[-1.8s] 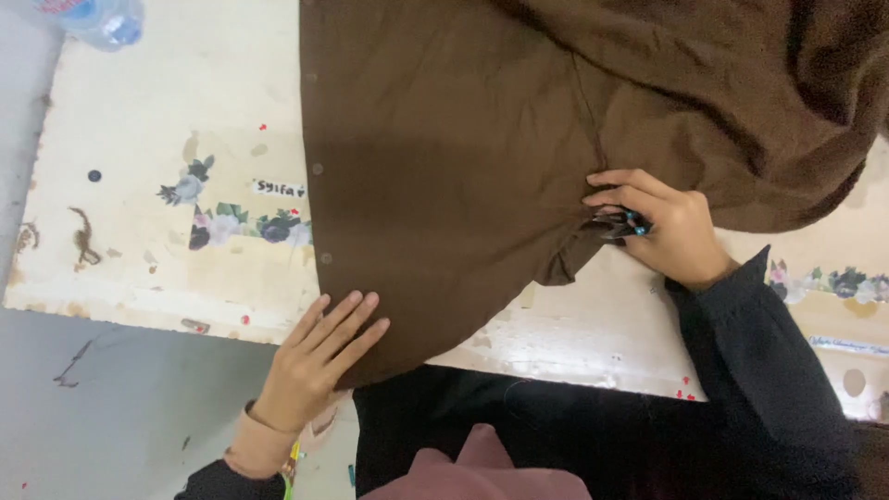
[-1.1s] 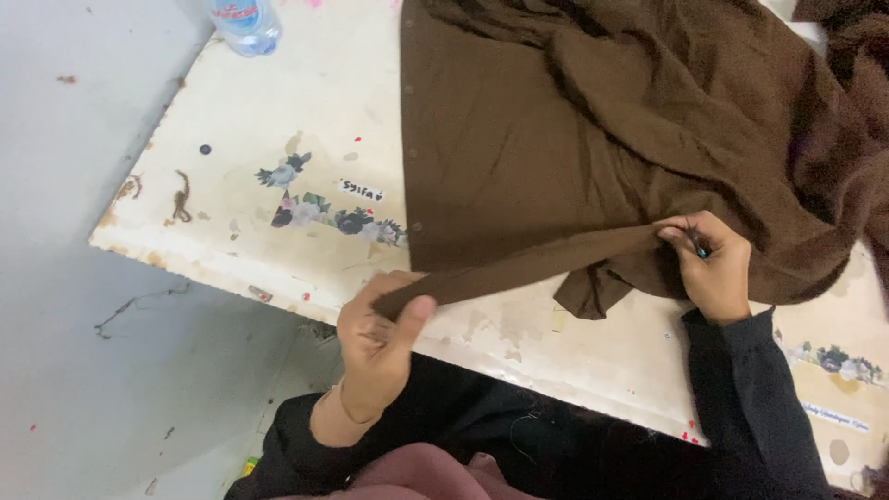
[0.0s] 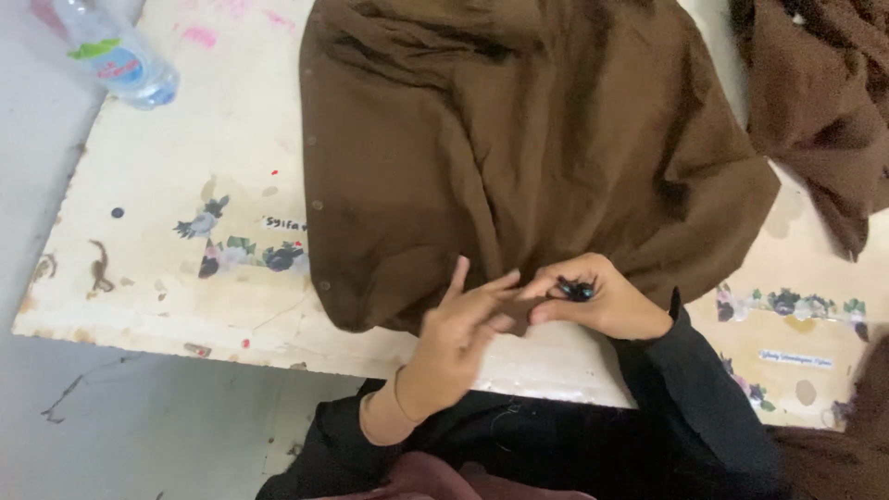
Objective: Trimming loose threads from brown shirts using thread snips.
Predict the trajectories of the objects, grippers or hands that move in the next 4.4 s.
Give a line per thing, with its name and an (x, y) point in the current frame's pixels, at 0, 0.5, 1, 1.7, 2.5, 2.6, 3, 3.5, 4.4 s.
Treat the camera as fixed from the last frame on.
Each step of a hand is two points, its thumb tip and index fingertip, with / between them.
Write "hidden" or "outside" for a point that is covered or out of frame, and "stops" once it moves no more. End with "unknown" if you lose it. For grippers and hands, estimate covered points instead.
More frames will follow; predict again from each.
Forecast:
black and teal thread snips: (574, 289) (676, 243) (691, 247) (573, 306) (626, 257) (616, 252) (569, 309) (566, 276) (602, 315)
brown button-up shirt: (521, 160) (502, 168) (498, 165) (480, 169) (469, 155) (472, 151) (471, 158) (475, 156) (486, 157)
left hand: (503, 318)/(522, 307) (400, 276)/(384, 305) (354, 259)/(343, 279) (476, 327)/(482, 336) (455, 254)/(462, 269) (469, 258)/(470, 271) (492, 286)/(487, 295) (477, 281)/(479, 291) (501, 282)/(496, 313)
right hand: (529, 319)/(514, 307) (629, 249)/(630, 244) (650, 254)/(649, 249) (568, 280)/(559, 266) (579, 237)/(582, 244) (570, 225)/(576, 209) (544, 273)/(531, 279) (558, 255)/(544, 250) (527, 321)/(541, 264)

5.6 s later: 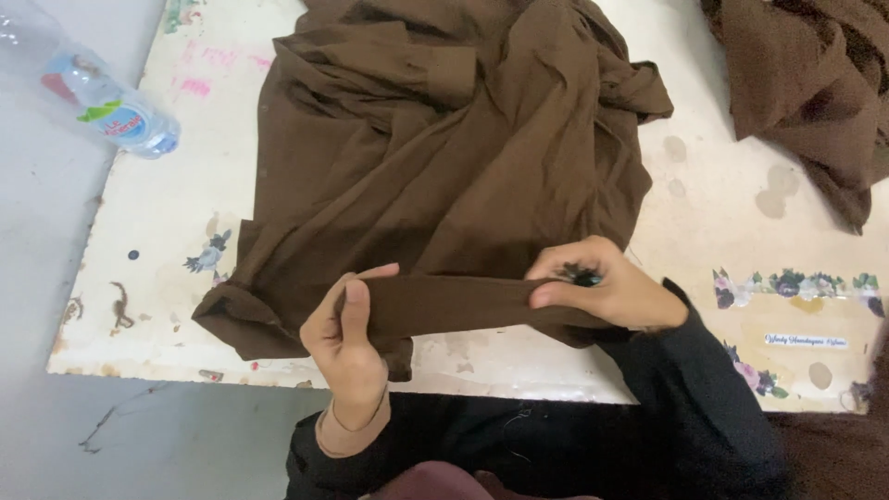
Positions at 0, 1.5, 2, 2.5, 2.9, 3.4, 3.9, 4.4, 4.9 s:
black and teal thread snips: (581, 275) (732, 212) (696, 226) (600, 261) (659, 246) (600, 268) (631, 240) (615, 259) (632, 229)
brown button-up shirt: (444, 181) (455, 171) (449, 174) (439, 171) (433, 166) (430, 168) (426, 173) (434, 168) (447, 213)
left hand: (354, 284)/(392, 276) (260, 260)/(226, 322) (438, 226)/(399, 173) (432, 189)/(445, 202) (394, 209)/(389, 230) (481, 224)/(506, 239) (525, 260)/(514, 273) (551, 279)/(537, 282) (583, 453)/(640, 423)
right hand: (530, 299)/(533, 302) (671, 223)/(673, 214) (644, 225)/(642, 242) (566, 268)/(560, 261) (612, 237)/(605, 251) (545, 284)/(566, 292) (571, 234)/(577, 248) (563, 268)/(561, 261) (596, 211)/(595, 170)

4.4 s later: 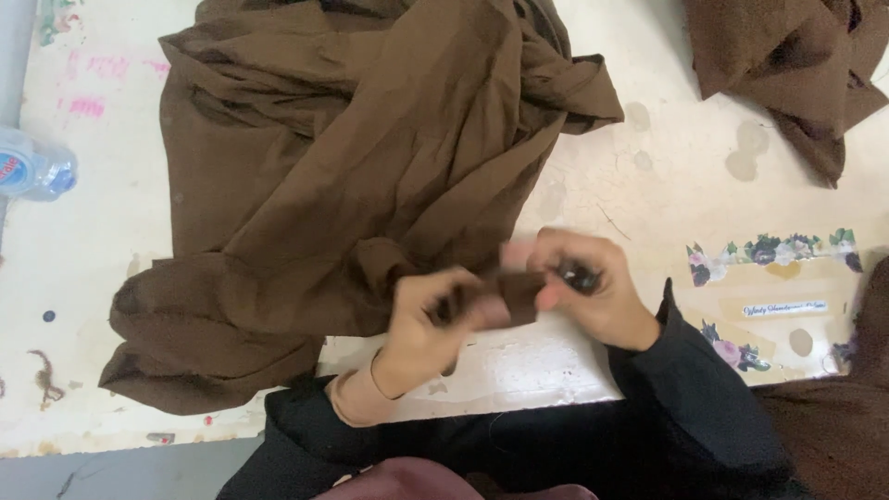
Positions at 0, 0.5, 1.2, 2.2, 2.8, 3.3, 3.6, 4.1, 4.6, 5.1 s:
black and teal thread snips: (576, 276) (593, 234) (662, 225) (668, 311) (669, 311) (751, 249) (807, 207) outside hidden hidden
brown button-up shirt: (361, 187) (386, 236) (429, 269) (429, 295) (426, 306) (599, 352) hidden hidden hidden hidden
pile of brown shirts: (785, 62) (785, 62) (785, 62) (785, 62) (785, 62) (785, 62) (785, 62) (785, 62) outside outside
left hand: (508, 304)/(494, 306) outside/(620, 447) (409, 264)/(402, 179) (341, 311)/(295, 256) (302, 342)/(254, 283) (498, 496)/(508, 390) (480, 372)/(495, 326) (523, 200)/(524, 154) (436, 9)/outside (541, 141)/(526, 91)
right hand: (518, 296)/(518, 280) (552, 215)/(546, 170) (611, 226)/(637, 166) (654, 294)/(653, 252) (641, 298)/(662, 241) (720, 387)/(753, 346) unknown

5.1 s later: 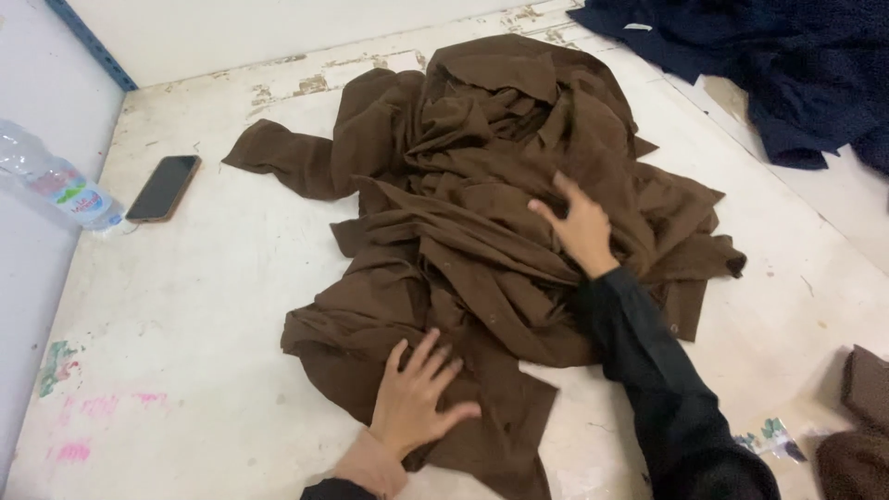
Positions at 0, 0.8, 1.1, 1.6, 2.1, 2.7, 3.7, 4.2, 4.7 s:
black and teal thread snips: hidden (458, 322) (518, 416) hidden hidden (601, 394) (349, 474) (663, 369) (551, 442)
pile of brown shirts: (486, 229) (406, 287) (385, 429) (371, 391) stops
brown button-up shirt: hidden hidden (428, 342) outside outside outside outside outside outside
left hand: (480, 411)/(459, 362) (280, 390)/(236, 375) (374, 425)/(361, 393) outside outside outside outside outside outside
right hand: (531, 206)/(555, 181) (425, 328)/(430, 329) (479, 399)/(491, 433) outside (514, 406)/(502, 397) (569, 389)/(566, 353) outside/(290, 418) (598, 378)/(611, 341) (500, 456)/(480, 414)

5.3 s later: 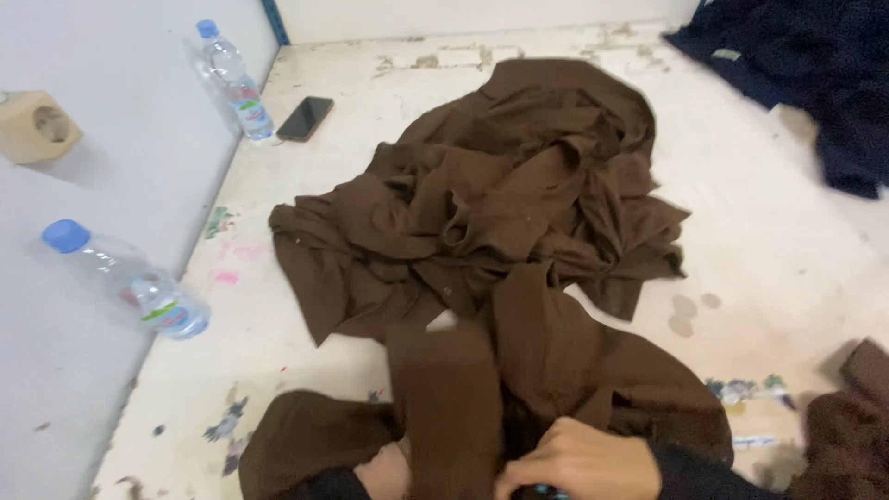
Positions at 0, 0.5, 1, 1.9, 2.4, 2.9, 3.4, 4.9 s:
black and teal thread snips: (545, 492) (626, 288) (552, 431) (531, 229) (543, 244) (549, 284) (557, 338) (525, 395)
pile of brown shirts: (500, 187) (500, 187) (500, 187) (478, 146) (482, 170) (449, 191) (403, 222) (403, 222)
brown button-up shirt: (514, 389) (496, 343) (524, 386) (507, 237) (501, 259) (506, 271) (513, 286) (501, 278)
left hand: (466, 474)/(440, 480) (428, 295)/(416, 296) outside/(440, 455) (469, 233)/(456, 242) (411, 248)/(398, 247) (443, 399)/(446, 350) (501, 354)/(479, 326) (493, 374)/(504, 376)
right hand: (535, 499)/(501, 487) (622, 293)/(602, 276) (526, 454)/(514, 403) (534, 225)/(519, 209) (545, 246)/(537, 224) unknown

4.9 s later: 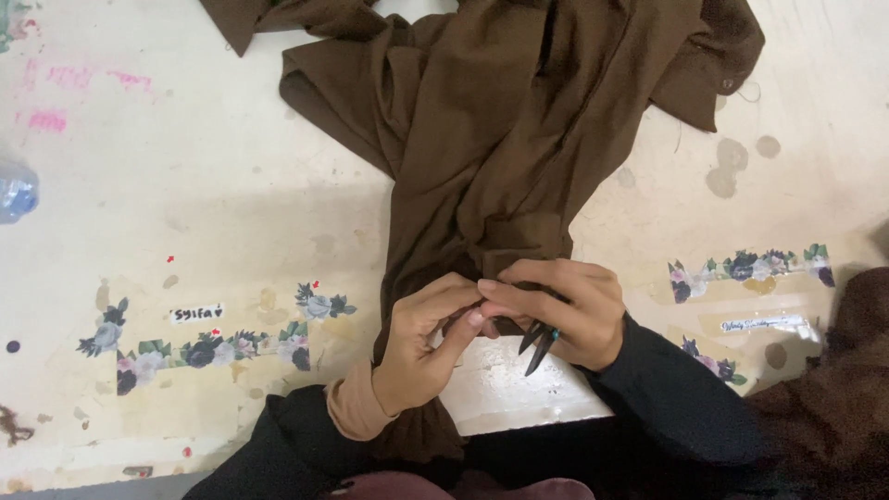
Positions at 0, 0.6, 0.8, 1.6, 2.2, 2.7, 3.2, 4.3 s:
black and teal thread snips: (539, 342) (578, 275) (529, 289) (507, 305) (600, 296) (525, 315) (556, 293) (659, 184)
brown button-up shirt: (507, 139) (504, 137) (505, 141) (509, 140) (507, 150) (504, 152) (516, 151) (608, 140)
left hand: (487, 307)/(504, 307) (461, 310)/(464, 317) (462, 311)/(465, 310) (468, 316)/(470, 314) (476, 326)/(467, 324) (469, 337)/(475, 331) (478, 326)/(478, 319) (553, 289)/(525, 204)
right hand: (497, 299)/(481, 290) (563, 316)/(537, 248) (513, 294)/(524, 265) (520, 304)/(515, 299) (552, 292)/(536, 284) (501, 323)/(500, 291) (515, 313)/(511, 260) (570, 172)/(595, 214)

